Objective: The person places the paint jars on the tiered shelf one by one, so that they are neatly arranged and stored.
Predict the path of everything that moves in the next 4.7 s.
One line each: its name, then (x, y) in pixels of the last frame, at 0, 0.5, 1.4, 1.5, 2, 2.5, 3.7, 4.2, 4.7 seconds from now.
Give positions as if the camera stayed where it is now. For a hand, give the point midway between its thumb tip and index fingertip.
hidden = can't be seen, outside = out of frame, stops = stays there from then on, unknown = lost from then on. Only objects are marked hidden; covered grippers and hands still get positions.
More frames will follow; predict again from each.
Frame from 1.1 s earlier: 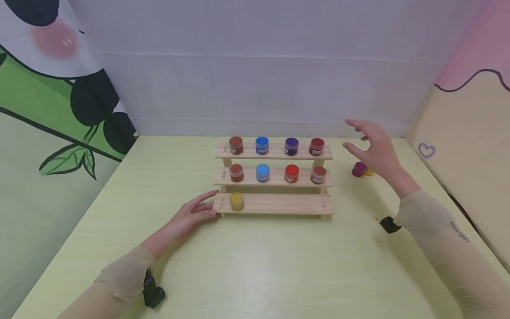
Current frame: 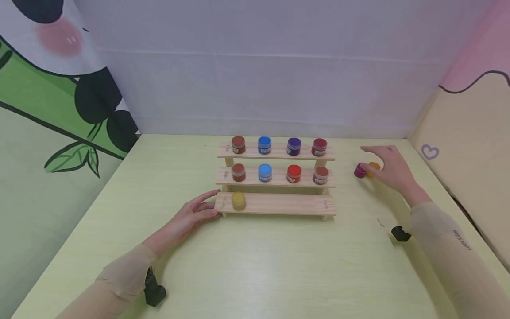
purple paint jar: (361, 170) (361, 170) (361, 165) (362, 164) (361, 158) (356, 150) (310, 168) (288, 189) (273, 200)
right hand: (353, 157) (355, 165) (353, 164) (353, 163) (352, 157) (347, 148) (303, 167) (282, 189) (266, 199)

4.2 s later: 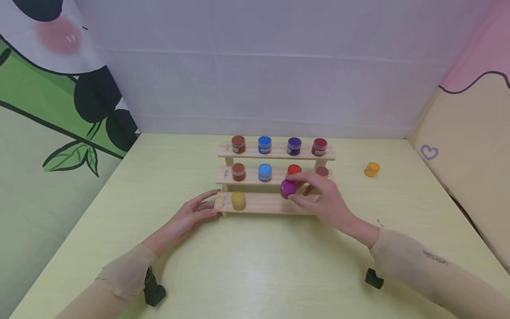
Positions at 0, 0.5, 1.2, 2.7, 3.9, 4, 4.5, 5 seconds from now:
purple paint jar: (288, 189) (273, 200) (267, 201) stops
right hand: (282, 189) (266, 199) (259, 199) (262, 197) (317, 161) (324, 158) (350, 147) (357, 154)

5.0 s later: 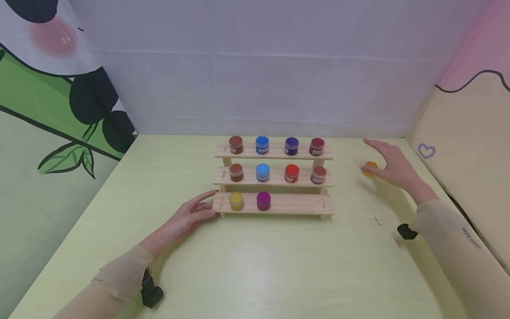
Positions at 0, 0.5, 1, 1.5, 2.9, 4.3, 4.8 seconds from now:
orange paint jar: (370, 168) (370, 168) (370, 168) (370, 168) (360, 157) (318, 158) (308, 167)
right hand: (354, 154) (360, 161) (360, 165) (359, 167) (350, 154) (312, 158) (302, 168)

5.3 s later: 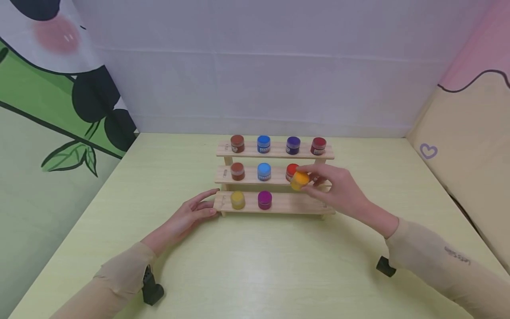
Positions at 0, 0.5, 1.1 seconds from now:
orange paint jar: (300, 181) (295, 192) (293, 199)
right hand: (293, 181) (288, 192) (285, 199)

